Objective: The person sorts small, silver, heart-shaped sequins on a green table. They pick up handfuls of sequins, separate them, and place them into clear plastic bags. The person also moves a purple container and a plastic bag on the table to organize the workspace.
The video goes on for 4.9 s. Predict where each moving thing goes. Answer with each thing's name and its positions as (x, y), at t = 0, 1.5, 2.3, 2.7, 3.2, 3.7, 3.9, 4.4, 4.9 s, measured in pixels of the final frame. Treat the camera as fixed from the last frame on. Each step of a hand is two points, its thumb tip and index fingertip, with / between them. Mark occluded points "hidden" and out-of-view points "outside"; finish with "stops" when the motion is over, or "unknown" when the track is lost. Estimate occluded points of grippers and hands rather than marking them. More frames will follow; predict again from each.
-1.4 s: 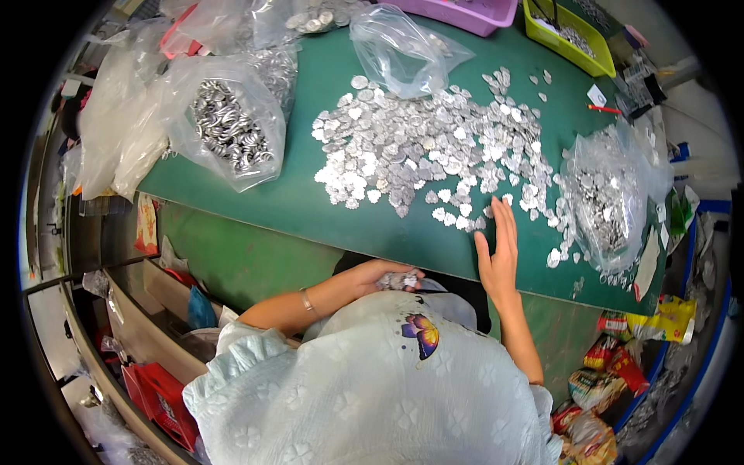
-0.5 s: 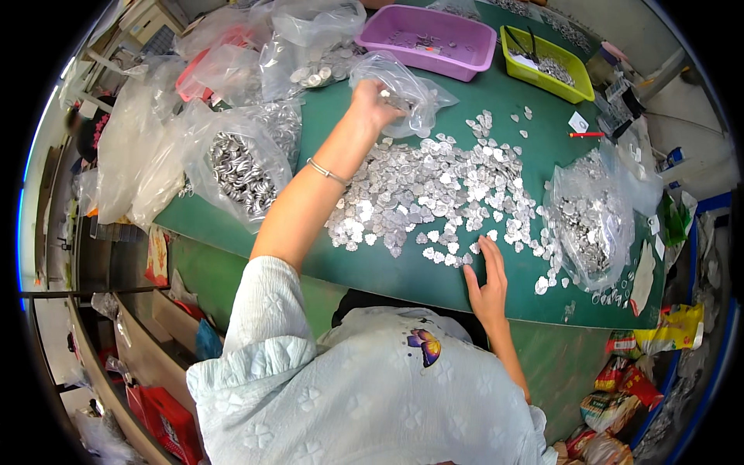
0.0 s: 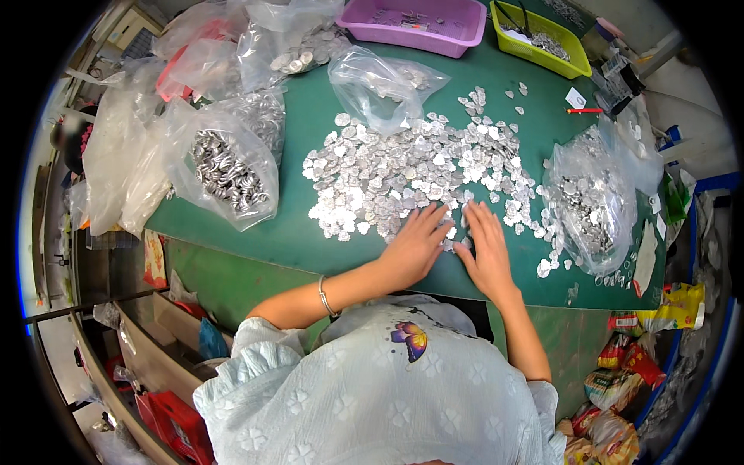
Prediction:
handful of silver heart sequins: (455, 230) (449, 251) (452, 261) (454, 264) (458, 265) (460, 269) (455, 270) (449, 260) (423, 256)
left hand: (438, 245)/(452, 226) (435, 240)/(453, 216) (453, 244)/(481, 230) (459, 253)/(489, 239) (456, 256)/(485, 244) (460, 254)/(492, 237) (461, 250)/(492, 231) (451, 207)/(464, 199) (403, 285)/(417, 292)
right hand: (456, 244)/(466, 211) (451, 282)/(460, 248) (463, 271)/(466, 252) (470, 270)/(474, 254) (473, 271)/(475, 259) (483, 265)/(487, 251) (473, 264)/(476, 248) (475, 264)/(487, 240) (421, 277)/(422, 238)

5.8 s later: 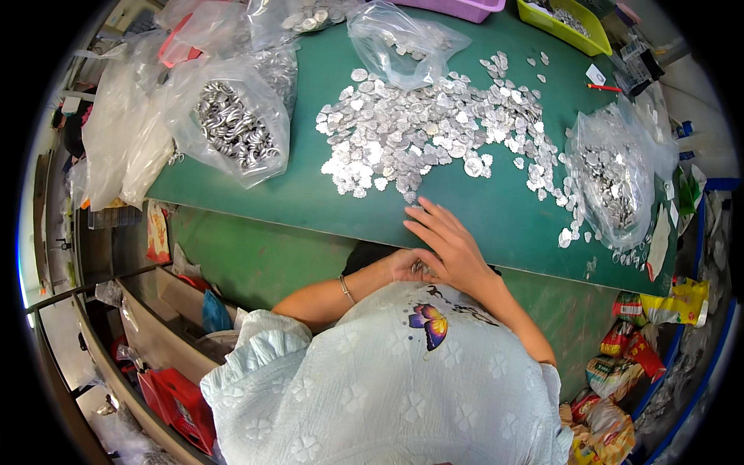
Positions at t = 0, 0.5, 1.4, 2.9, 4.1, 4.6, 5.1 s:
handful of silver heart sequins: (422, 269) (404, 266) hidden hidden hidden hidden hidden
left hand: (434, 240)/(448, 252) (413, 248)/(423, 257) (423, 40)/(425, 31) (456, 174)/(468, 173) (434, 153)/(445, 127) (432, 172)/(441, 155) (413, 114)/(410, 109)
right hand: (419, 255)/(412, 229) (445, 264)/(438, 254) (470, 225)/(465, 218) (466, 185)/(467, 172) (467, 154)/(464, 128) (470, 173)/(471, 157) (515, 158)/(512, 150)

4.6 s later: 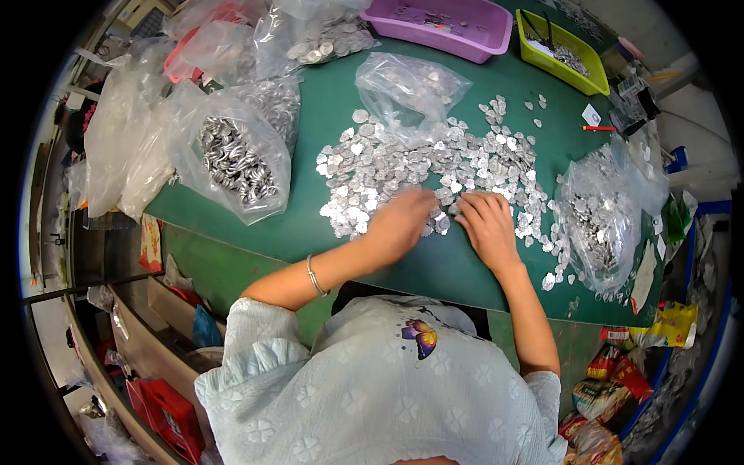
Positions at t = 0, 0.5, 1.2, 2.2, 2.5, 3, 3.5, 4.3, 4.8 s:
round silver disc: hidden (495, 210) (479, 272) (477, 210) (451, 227) (442, 218) (342, 69) hidden hidden
left hand: (424, 217)/(433, 201) (408, 158)/(406, 153) (568, 220)/(578, 215) (376, 194)/(387, 182) (440, 222)/(456, 231) (443, 210)/(453, 213) (338, 74)/(341, 71) (440, 228)/(450, 197) (422, 271)/(440, 259)
right hand: (460, 218)/(462, 204) (504, 204)/(502, 195) (485, 262)/(474, 259) (483, 215)/(475, 210) (454, 245)/(452, 205) (454, 239)/(456, 213) (455, 253)/(451, 237) (457, 219)/(470, 185) (468, 269)/(470, 250)

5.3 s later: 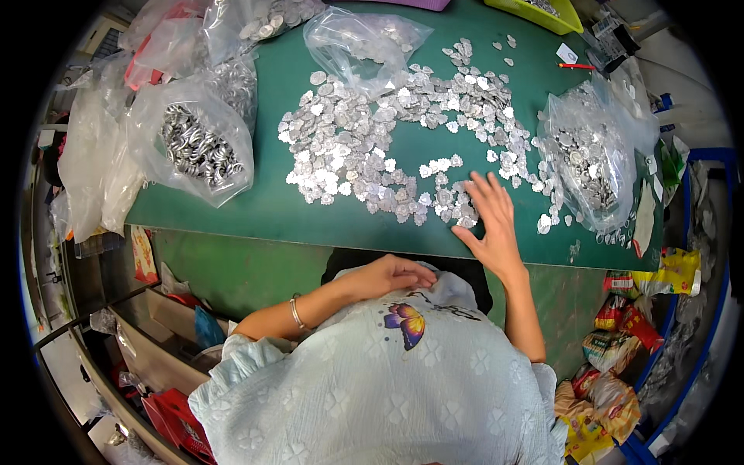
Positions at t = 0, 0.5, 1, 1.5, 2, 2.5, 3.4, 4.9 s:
handful of silver heart sequins: (456, 206) (448, 233) (412, 266) (416, 267) (411, 266) (392, 266) (396, 266) (399, 265)
left hand: (417, 283)/(432, 281) (437, 233)/(465, 248) (419, 241)/(436, 250) (426, 247)/(442, 255) (417, 239)/(435, 251) (406, 250)/(412, 259) (409, 248)/(417, 255) (418, 252)/(423, 262)
right hand: (460, 224)/(471, 189) (452, 253)/(452, 233) (423, 255)/(419, 235) (442, 236)/(442, 216) (432, 283)/(426, 271) (430, 239)/(426, 228) (427, 233)/(425, 223) (452, 210)/(451, 198)

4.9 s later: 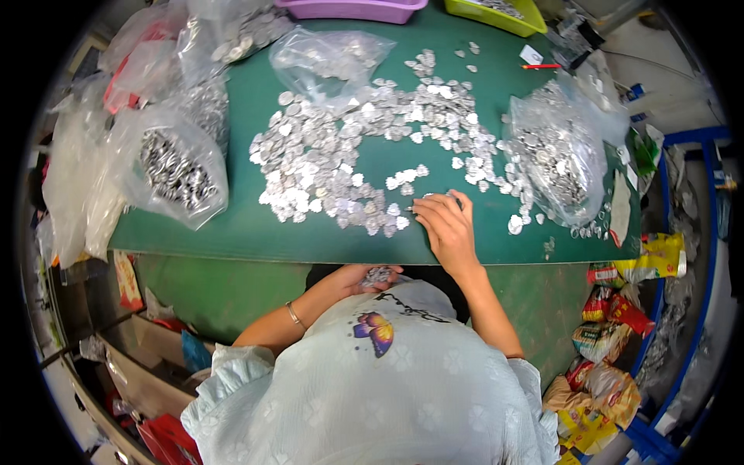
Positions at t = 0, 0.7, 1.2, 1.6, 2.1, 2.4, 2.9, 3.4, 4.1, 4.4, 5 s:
handful of silver heart sequins: (375, 277) (381, 274) (387, 276) (389, 277) (393, 275) (388, 279) (375, 279) (356, 274) (314, 89) hidden hidden
left hand: (393, 263)/(399, 272) (395, 260)/(402, 271) (393, 247)/(414, 264) (395, 249)/(415, 267) (393, 238)/(421, 246) (389, 241)/(409, 248) (379, 247)/(398, 254) (361, 254)/(376, 263) (303, 77)/(319, 71) (324, 82)/(321, 65) (402, 146)/(403, 115)
right hand: (423, 218)/(420, 208) (516, 193)/(510, 176) (407, 226)/(399, 194) (412, 248)/(400, 218) (409, 273)/(409, 230) (400, 297)/(388, 271) (380, 280)/(364, 259) (419, 262)/(410, 255) (437, 246)/(427, 240) (453, 215)/(448, 202) (412, 145)/(423, 111)

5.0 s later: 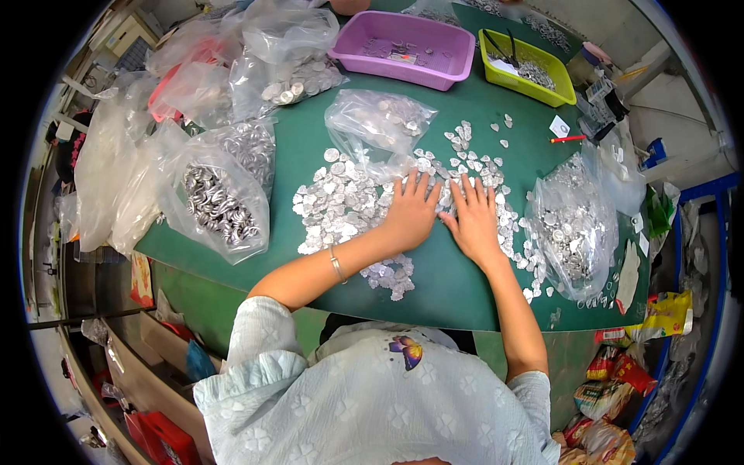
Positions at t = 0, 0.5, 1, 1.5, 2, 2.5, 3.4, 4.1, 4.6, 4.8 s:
handful of silver heart sequins: hidden (432, 269) (447, 278) (438, 283) (421, 312) (399, 329) (399, 331) (346, 288) hidden hidden
left hand: (432, 214)/(436, 185) (408, 280)/(424, 265) (405, 288)/(419, 274) (414, 345)/(429, 344) (411, 301)/(435, 315) (403, 305)/(419, 316) (407, 306)/(422, 317) (346, 263)/(364, 262) (366, 130)/(364, 117) (422, 204)/(426, 174)
right hand: (441, 214)/(454, 183) (439, 290)/(437, 263) (458, 301)/(465, 276) (441, 307)/(446, 277) (425, 343)/(419, 323) (413, 331)/(406, 312) (416, 356)/(405, 342) (448, 302)/(445, 289) (476, 280)/(493, 259) (481, 250)/(508, 224)

